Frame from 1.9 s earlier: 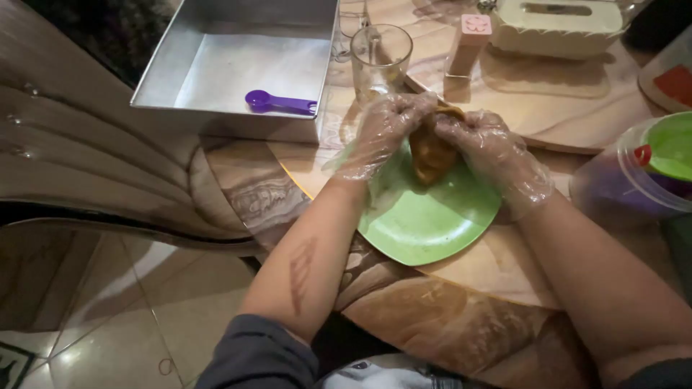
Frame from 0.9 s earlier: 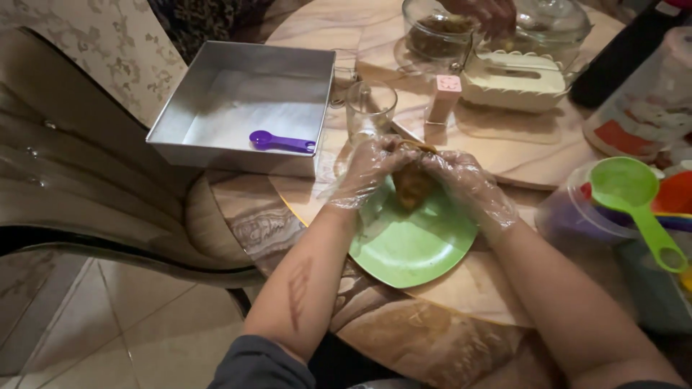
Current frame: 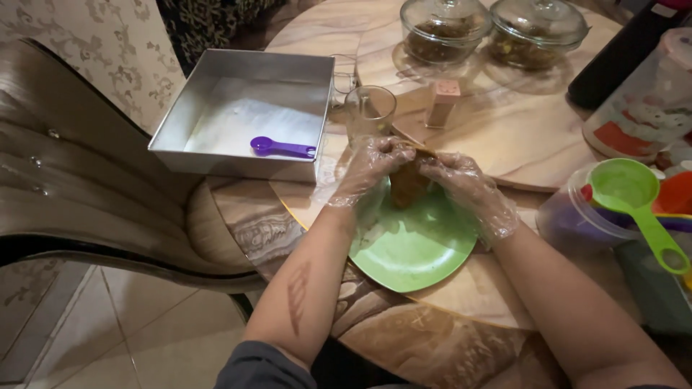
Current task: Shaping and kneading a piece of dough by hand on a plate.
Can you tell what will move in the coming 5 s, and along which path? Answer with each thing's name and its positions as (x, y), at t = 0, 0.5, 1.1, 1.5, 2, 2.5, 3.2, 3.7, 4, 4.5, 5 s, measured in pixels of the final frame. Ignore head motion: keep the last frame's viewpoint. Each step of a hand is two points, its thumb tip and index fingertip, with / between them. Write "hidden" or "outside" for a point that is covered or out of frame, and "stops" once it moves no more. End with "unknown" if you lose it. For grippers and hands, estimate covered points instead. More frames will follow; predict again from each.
brown piece of dough: (409, 179) (403, 180) (398, 163) (401, 171) (400, 168) (401, 171) (401, 174) stops
left hand: (428, 156)/(416, 156) (409, 157)/(395, 118) (405, 142)/(396, 138) (415, 147)/(410, 141) (406, 145)/(392, 112) (406, 147)/(388, 123) (410, 147)/(406, 137) (409, 150)/(404, 143) (404, 151)/(389, 119) (407, 150)/(403, 142) (402, 154)/(391, 133)

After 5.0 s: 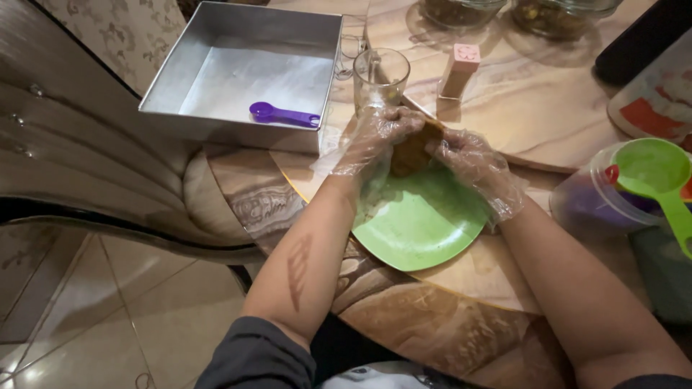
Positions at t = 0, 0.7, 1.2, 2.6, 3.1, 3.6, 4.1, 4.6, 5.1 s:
brown piece of dough: (414, 149) (414, 152) (419, 142) (435, 136) (428, 129) (426, 131) (428, 125) (425, 129) (421, 124)
left hand: (422, 124)/(410, 102) (424, 126)/(416, 105) (437, 152)/(437, 127) (443, 134)/(437, 102) (420, 108)/(409, 91) (420, 112)/(411, 91) (431, 135)/(422, 89) (418, 128)/(403, 86) (413, 124)/(393, 81)
right hand: (429, 151)/(425, 144) (420, 148)/(420, 155) (434, 153)/(419, 144) (420, 166)/(419, 162) (412, 180)/(418, 173) (406, 176)/(427, 192) (420, 164)/(418, 161) (414, 146)/(421, 169) (407, 170)/(414, 173)

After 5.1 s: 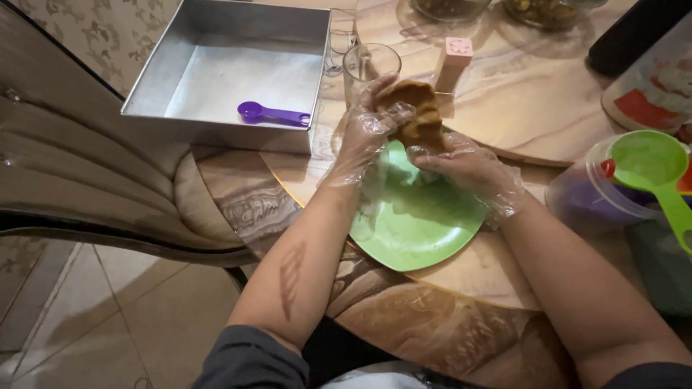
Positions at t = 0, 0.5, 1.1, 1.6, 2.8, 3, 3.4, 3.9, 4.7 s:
brown piece of dough: (416, 116) (413, 114) (427, 155) (427, 173) (427, 155) (425, 157) (426, 160) (421, 173) (420, 154)
left hand: (409, 116)/(387, 71) (406, 107)/(386, 67) (416, 146)/(435, 119) (426, 161)/(423, 156) (426, 165)/(421, 159) (413, 123)/(413, 122) (419, 186)/(426, 149) (399, 125)/(393, 134) (403, 106)/(394, 122)
right hand: (403, 163)/(411, 166) (417, 148)/(415, 155) (530, 80)/(499, 104) (447, 121)/(446, 120) (453, 162)/(443, 150) (449, 143)/(446, 131) (446, 175)/(434, 148) (454, 181)/(446, 173) (419, 178)/(414, 140)

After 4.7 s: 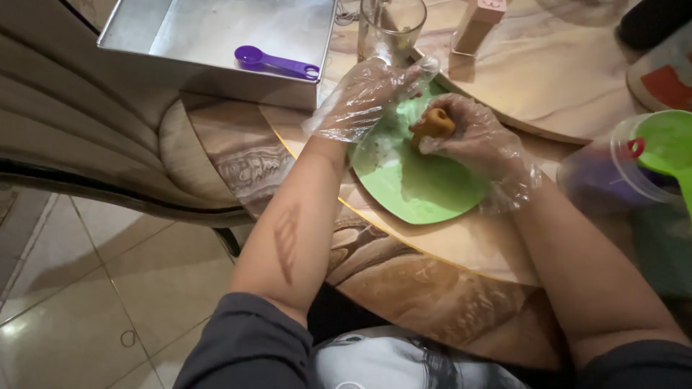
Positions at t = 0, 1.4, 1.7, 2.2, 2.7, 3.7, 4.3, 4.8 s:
brown piece of dough: (434, 126) hidden (430, 156) stops
left hand: (421, 72)/(408, 89) (425, 147)/(437, 126) (402, 90)/(405, 90) (381, 67)/(390, 74) (388, 64)/(390, 82) (409, 75)/(407, 77) (395, 69)/(394, 76) (473, 89)/(456, 108)
right hand: (429, 153)/(428, 111) (418, 58)/(432, 68) (426, 82)/(434, 82) (400, 77)/(427, 104) (387, 95)/(405, 67) (409, 88)/(433, 99) (429, 86)/(430, 84) (519, 83)/(500, 87)

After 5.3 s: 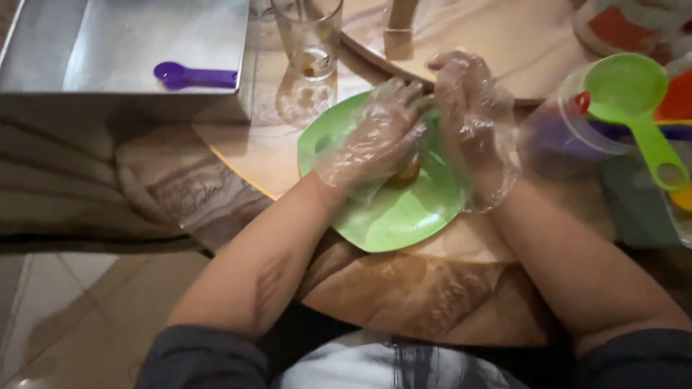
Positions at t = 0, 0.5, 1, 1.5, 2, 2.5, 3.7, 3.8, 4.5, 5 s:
brown piece of dough: (403, 165) (407, 173) (394, 165) (380, 156) (384, 149) (406, 185) (390, 164) (387, 160) (378, 164) (374, 169)
left hand: (427, 132)/(433, 102) (416, 113)/(416, 99) (415, 124)/(414, 87) (424, 139)/(411, 100) (422, 139)/(421, 106) (425, 150)/(421, 136) (366, 102)/(365, 88) (366, 102)/(364, 91) (366, 103)/(364, 95) (365, 107)/(362, 98)
right hand: (436, 75)/(433, 60) (394, 104)/(402, 75) (395, 98)/(406, 72) (405, 99)/(409, 70) (408, 97)/(408, 69) (408, 96)/(410, 65) (385, 220)/(396, 137) (383, 226)/(395, 138) (359, 219)/(383, 133) (347, 198)/(364, 120)

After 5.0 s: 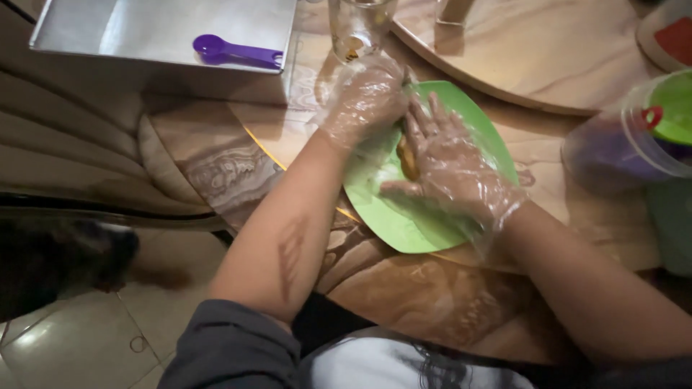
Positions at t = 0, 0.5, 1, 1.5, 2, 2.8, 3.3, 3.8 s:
brown piece of dough: (414, 158) (408, 167) (406, 168) (406, 169) (407, 163) (424, 158) (424, 161) (441, 183)
left hand: (402, 96)/(401, 87) (403, 100)/(406, 95) (406, 91)/(409, 104) (409, 92)/(410, 92) (409, 92)/(415, 93) (407, 86)/(404, 90) (422, 84)/(421, 60) (471, 159)/(453, 142)
right hand: (379, 186)/(403, 107) (378, 199)/(396, 120) (383, 214)/(395, 137) (383, 219)/(399, 139) (383, 227)/(399, 143) (375, 237)/(380, 149) (550, 65)/(492, 70) (529, 51)/(469, 66)

